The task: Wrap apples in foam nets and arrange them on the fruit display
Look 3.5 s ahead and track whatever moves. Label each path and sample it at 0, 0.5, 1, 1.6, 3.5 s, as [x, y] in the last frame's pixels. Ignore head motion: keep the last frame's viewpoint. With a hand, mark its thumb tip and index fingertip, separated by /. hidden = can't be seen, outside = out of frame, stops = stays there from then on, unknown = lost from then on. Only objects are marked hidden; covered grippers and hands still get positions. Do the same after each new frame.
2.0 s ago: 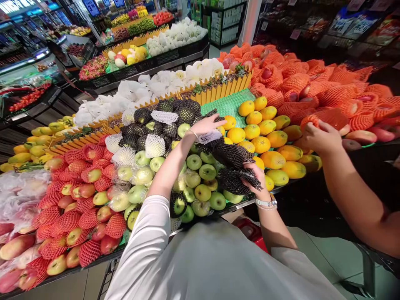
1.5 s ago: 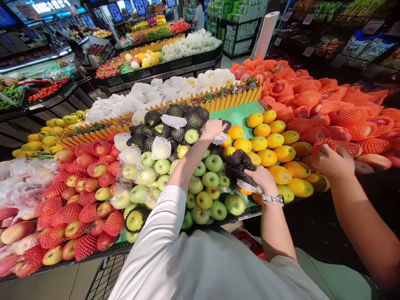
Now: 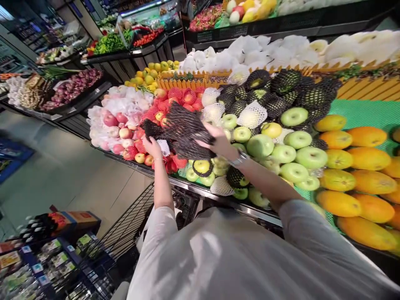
bunch of black foam nets: [183, 132] [163, 130] [165, 126] [165, 121] [165, 121]
black foam net: hidden hidden hidden [225, 176] [261, 185]
white foam net: [163, 148] [163, 151] [167, 156] stops
left hand: [151, 138]/[147, 132] [156, 141]/[147, 133] [166, 136]/[163, 132] [209, 174]/[208, 172] [245, 189]/[237, 190]

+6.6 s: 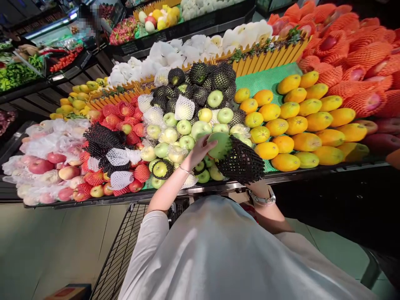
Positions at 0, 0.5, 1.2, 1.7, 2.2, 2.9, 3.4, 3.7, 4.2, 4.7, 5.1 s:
black foam net: hidden [193, 171] [188, 173] [192, 173] [191, 172] [197, 164] [191, 168] [191, 167] [233, 133] [230, 123] [236, 125]
green apple: [218, 145] [189, 171] [187, 173] [192, 173] [193, 172] [198, 164] [193, 168] [191, 167] [234, 133] [231, 123] [236, 125]
left hand: [218, 140]/[218, 137] [178, 170]/[185, 168] [173, 170]/[183, 168] [184, 176]/[188, 170] [188, 177]/[188, 173] [183, 171]/[179, 169] [182, 169]/[178, 160] [197, 172]/[185, 157] [185, 165]/[183, 154] [126, 174]/[128, 171] [124, 165]/[120, 164]

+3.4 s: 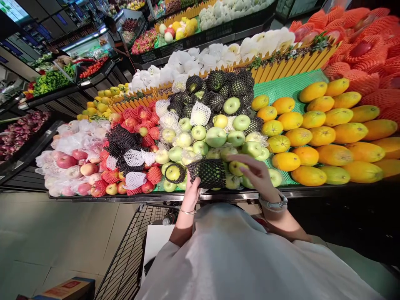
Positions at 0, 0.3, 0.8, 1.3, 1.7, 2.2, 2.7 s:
black foam net: [207, 173] [209, 173] [254, 141] [250, 130] [256, 132] stops
green apple: [209, 173] [209, 173] [256, 141] [251, 130] [257, 132] stops
white foam net: [134, 157] [134, 157] [134, 157] [134, 157] [135, 159] [176, 171] [207, 178]
white foam net: [148, 158] [148, 158] [148, 158] [148, 158] [148, 158] [162, 158] [165, 158]
left hand: [198, 174]/[192, 164] [212, 178]/[201, 162] [200, 170]/[198, 158] [143, 174]/[144, 171] [139, 165]/[136, 164] [171, 177]/[167, 180] [191, 180]/[194, 184]
right hand: [234, 171]/[229, 158] [212, 189]/[207, 165] [244, 151]/[261, 133] [248, 138]/[261, 119] [255, 143]/[272, 124] [220, 187]/[215, 183] [224, 184]/[226, 188]

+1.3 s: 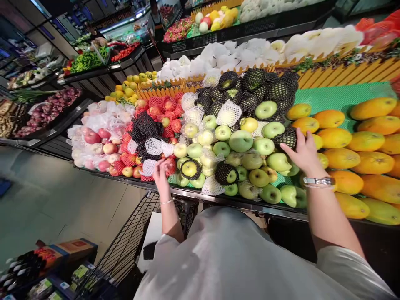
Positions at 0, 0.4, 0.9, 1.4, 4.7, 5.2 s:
black foam net: [286, 139] [293, 143] [297, 143] stops
green apple: [286, 139] [295, 143] [299, 144] stops
white foam net: [154, 146] [155, 147] [197, 167] [227, 181] [237, 168] [233, 175]
pale green apple: hidden hidden hidden hidden [225, 158] [218, 165]
white foam net: [167, 148] [167, 148] [185, 151] stops
left hand: [163, 163]/[164, 160] [158, 153]/[155, 151] [193, 172]/[187, 174] [211, 180]/[211, 184] [220, 164]/[221, 157] [219, 173]/[216, 162]
right hand: [279, 147]/[301, 129] [287, 154]/[314, 137] [243, 194]/[238, 188] [247, 192]/[247, 196] [234, 176]/[220, 167] [241, 181]/[240, 186]

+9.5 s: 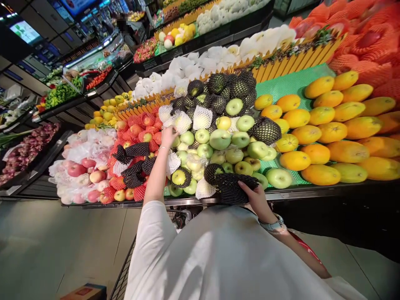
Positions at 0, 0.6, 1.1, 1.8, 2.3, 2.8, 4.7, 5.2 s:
black foam net: [236, 187] [244, 183] [246, 182] [251, 187] [250, 190] [243, 187] hidden hidden
green apple: [258, 150] [258, 150] [258, 150] [258, 150] [258, 150] [258, 150] [258, 150] [267, 144]
left hand: [177, 132]/[176, 131] [174, 126]/[171, 121] [179, 127]/[176, 127] [180, 123]/[178, 122] [181, 125]/[179, 115] [204, 144]/[203, 144] [264, 159]/[260, 148] [279, 149]/[268, 132]
right hand: [238, 181]/[237, 182] [248, 178]/[247, 178] [252, 177]/[250, 178] [256, 183]/[254, 183] [257, 186]/[255, 188] [258, 187]/[252, 187] unknown

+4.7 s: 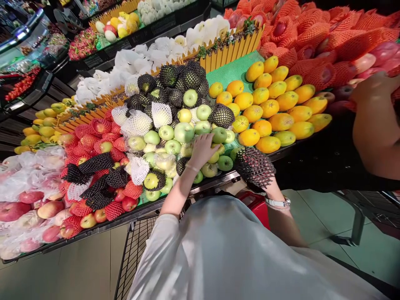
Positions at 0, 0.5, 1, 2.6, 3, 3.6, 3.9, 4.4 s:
black foam net: hidden hidden hidden [207, 166] [217, 161] [221, 161] [219, 158] [225, 145]
green apple: [219, 135] [224, 130] [213, 157] [206, 166] [218, 161] [222, 161] [220, 158] [225, 144]
left hand: [222, 145]/[218, 135] [232, 133]/[222, 120] [213, 153]/[214, 149] [186, 163]/[199, 156] [196, 162]/[212, 167] [231, 171]/[221, 153] [217, 174]/[205, 151] [107, 197]/[101, 194]

